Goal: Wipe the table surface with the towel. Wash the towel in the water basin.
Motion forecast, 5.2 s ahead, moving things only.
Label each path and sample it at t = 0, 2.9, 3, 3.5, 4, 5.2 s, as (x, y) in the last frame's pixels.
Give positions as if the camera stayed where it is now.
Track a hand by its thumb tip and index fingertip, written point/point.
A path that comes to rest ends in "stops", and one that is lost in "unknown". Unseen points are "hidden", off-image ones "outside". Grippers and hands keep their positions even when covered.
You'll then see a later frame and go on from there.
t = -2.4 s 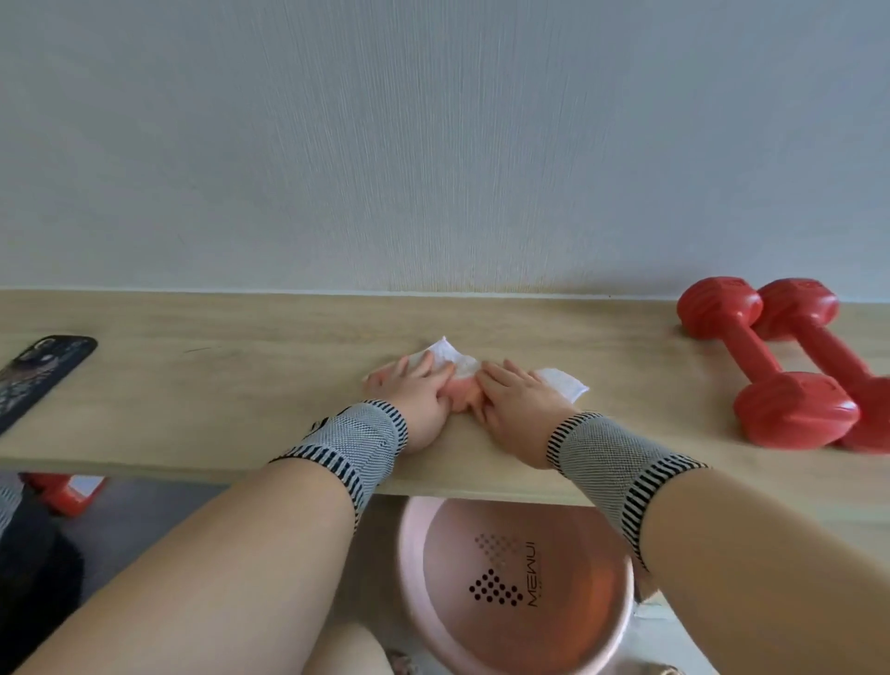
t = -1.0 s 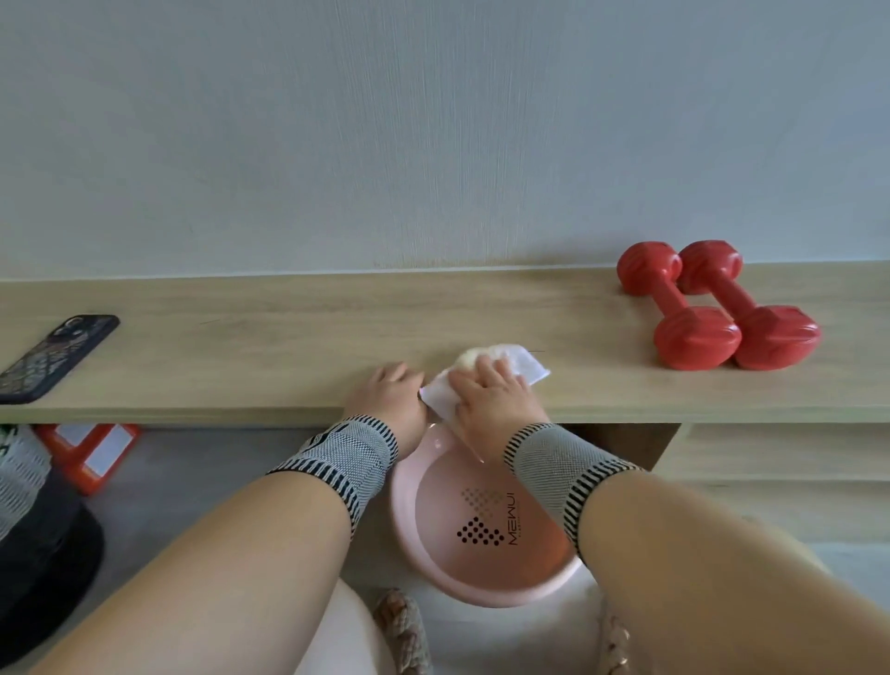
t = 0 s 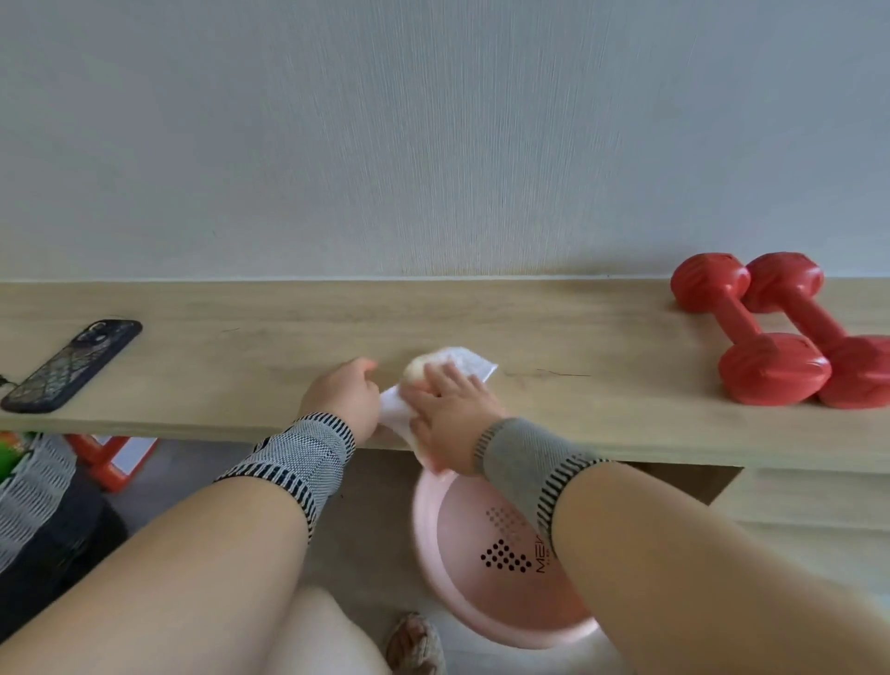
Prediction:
white and pink towel: (435, 381) (510, 564) (508, 569) (513, 561) (511, 552) (514, 551)
left hand: (361, 378)/(372, 362) (500, 539)/(491, 553) (520, 526)/(519, 555) (488, 531)/(484, 542) (492, 529)/(492, 548) (500, 526)/(499, 546)
right hand: (417, 417)/(403, 379) (536, 560)/(534, 563) (522, 540)/(522, 541) (541, 555)/(537, 562) (527, 529)/(532, 555) (527, 523)/(531, 545)

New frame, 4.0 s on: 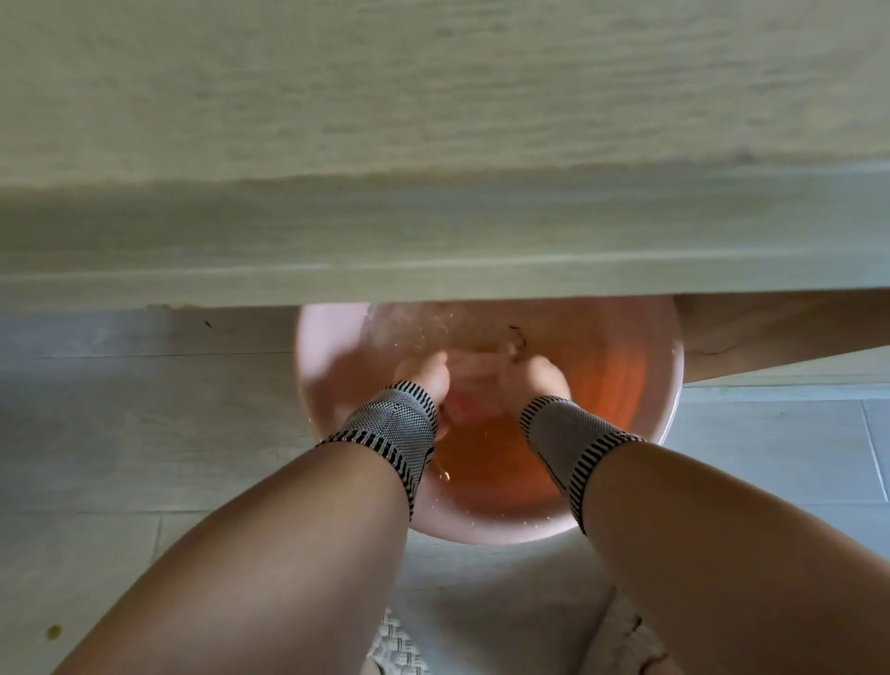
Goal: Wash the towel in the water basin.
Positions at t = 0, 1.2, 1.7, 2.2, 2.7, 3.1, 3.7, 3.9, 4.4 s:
white and pink towel: (474, 385) (478, 384) (460, 407) (451, 406) (466, 390) (459, 412) (462, 357) (470, 369) (455, 406)
left hand: (444, 357)/(445, 379) (456, 352)/(455, 375) (471, 338)/(483, 373) (473, 333)/(482, 370) (464, 340)/(472, 366) (468, 347)/(484, 373) (458, 339)/(461, 338) (437, 365)/(438, 376) (478, 348)/(490, 379)
right hand: (499, 354)/(504, 385) (498, 347)/(503, 373) (469, 324)/(464, 364) (449, 335)/(445, 367) (488, 362)/(487, 363) (469, 339)/(476, 374) (464, 400)/(466, 381) (497, 376)/(505, 376) (461, 330)/(462, 359)

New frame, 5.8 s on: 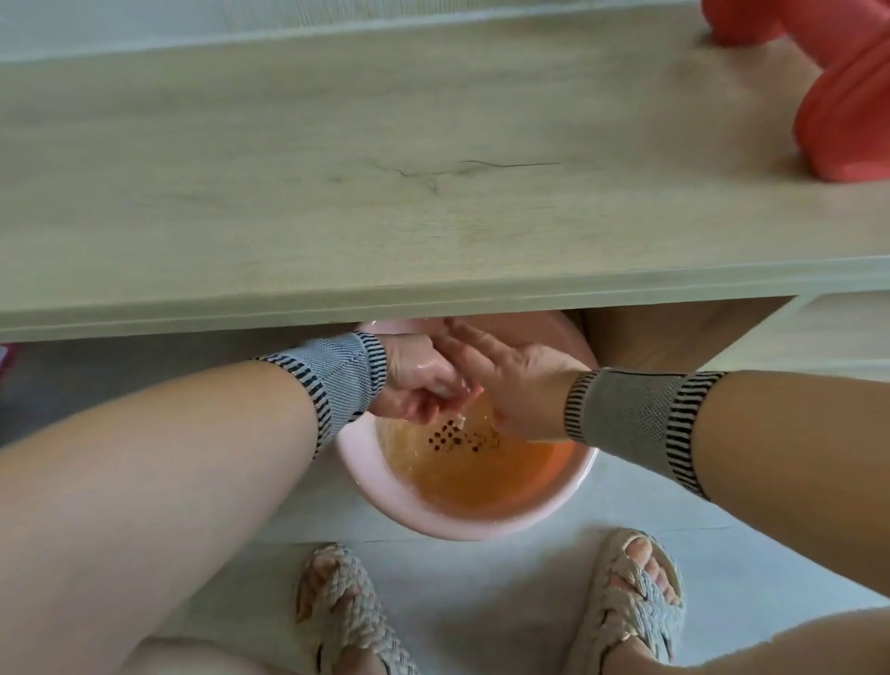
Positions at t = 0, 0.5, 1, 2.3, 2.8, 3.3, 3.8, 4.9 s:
white and pink towel: (458, 397) (472, 386) (454, 378) (467, 392) (461, 401) (468, 399) (461, 385) (488, 445)
left hand: (464, 404)/(475, 395) (470, 378)/(463, 390) (456, 372)/(465, 387) (449, 378)/(443, 386) (464, 386)/(447, 374) (462, 397)/(460, 373) (450, 376)/(451, 380) (405, 333)/(494, 395)
right hand: (487, 393)/(435, 330) (476, 358)/(472, 359) (472, 369)/(443, 310) unknown

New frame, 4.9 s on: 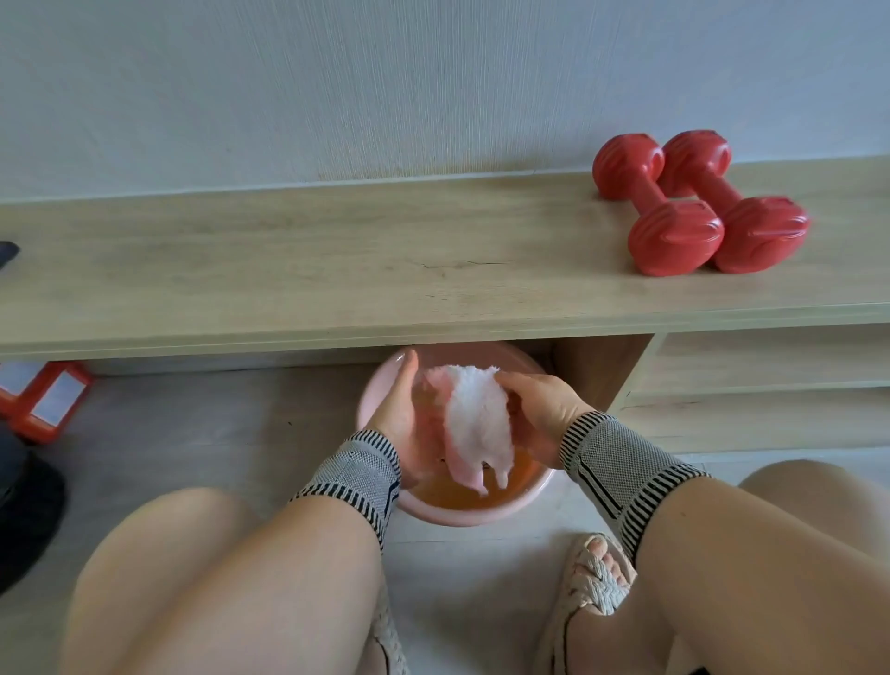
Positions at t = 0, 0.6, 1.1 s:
white and pink towel: (473, 422) (481, 440) (496, 405)
left hand: (425, 352)/(477, 396) (443, 373)/(478, 394) (471, 396)/(468, 398)
right hand: (490, 381)/(479, 392) (492, 404)/(492, 407) (533, 378)/(534, 365)

